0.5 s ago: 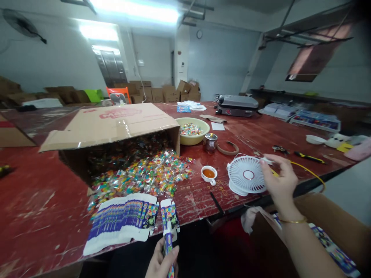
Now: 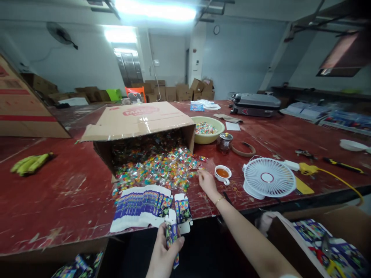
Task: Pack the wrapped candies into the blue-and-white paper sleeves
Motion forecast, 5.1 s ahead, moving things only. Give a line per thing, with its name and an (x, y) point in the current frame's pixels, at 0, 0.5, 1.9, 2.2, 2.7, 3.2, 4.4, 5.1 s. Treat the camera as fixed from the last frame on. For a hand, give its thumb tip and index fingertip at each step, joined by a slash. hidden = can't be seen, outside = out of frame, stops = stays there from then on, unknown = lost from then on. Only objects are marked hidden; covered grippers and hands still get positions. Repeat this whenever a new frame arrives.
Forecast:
blue-and-white paper sleeve: (172, 236) (181, 229) (184, 236) (183, 234) (184, 237) (184, 237) (176, 249) (188, 264)
left hand: (182, 234)/(172, 223) (195, 225)/(182, 212) (189, 242)/(182, 225) (188, 240)/(177, 220) (189, 241)/(181, 225) (186, 244)/(181, 225) (188, 237)/(173, 226) (200, 251)/(183, 229)
right hand: (197, 173)/(196, 173) (200, 210)/(193, 205) (185, 224)/(185, 220) (187, 223)/(185, 221) (186, 225)/(182, 219) (185, 225)/(181, 222) outside/(185, 226) outside/(190, 232)

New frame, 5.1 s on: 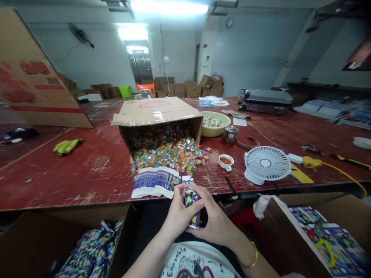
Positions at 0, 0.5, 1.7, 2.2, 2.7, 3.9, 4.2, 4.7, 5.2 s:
blue-and-white paper sleeve: (188, 181) (188, 181) (188, 181) (188, 181) (188, 181) (195, 205) (196, 210) (193, 199) (193, 202)
left hand: (202, 199)/(190, 189) (197, 197)/(193, 193) (72, 221)/(82, 209) unknown
right hand: (190, 230)/(195, 186) (192, 222)/(201, 181) (193, 216)/(194, 206) (194, 219)/(192, 211) (196, 197)/(198, 191) (201, 205)/(195, 195) (200, 206)/(199, 204) (201, 190)/(199, 196) (198, 193)/(194, 192)

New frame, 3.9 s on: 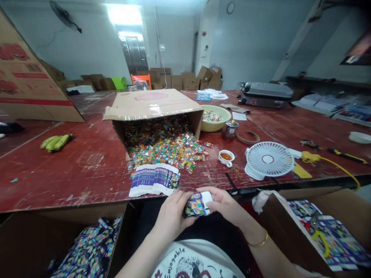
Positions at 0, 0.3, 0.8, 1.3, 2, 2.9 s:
blue-and-white paper sleeve: (197, 205) (198, 211) (195, 199) (195, 202) (189, 206) (177, 204)
left hand: (196, 217)/(194, 195) (197, 220)/(197, 203) (200, 211)/(190, 189) (196, 214)/(189, 190) (196, 213)/(184, 187) (177, 195)/(179, 196)
right hand: (203, 205)/(197, 194) (203, 206)/(201, 204) (204, 190)/(201, 196) (200, 193)/(196, 191) (192, 200)/(188, 194) (191, 183)/(190, 183)

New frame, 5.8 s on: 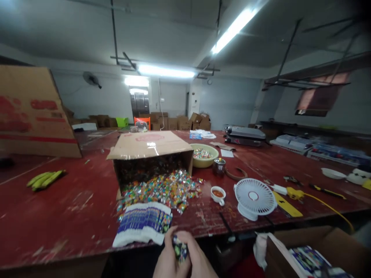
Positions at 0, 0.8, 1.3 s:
blue-and-white paper sleeve: (166, 223) (166, 224) (189, 256)
right hand: (177, 273)/(176, 238) (166, 222)/(176, 217) (192, 251)/(189, 249)

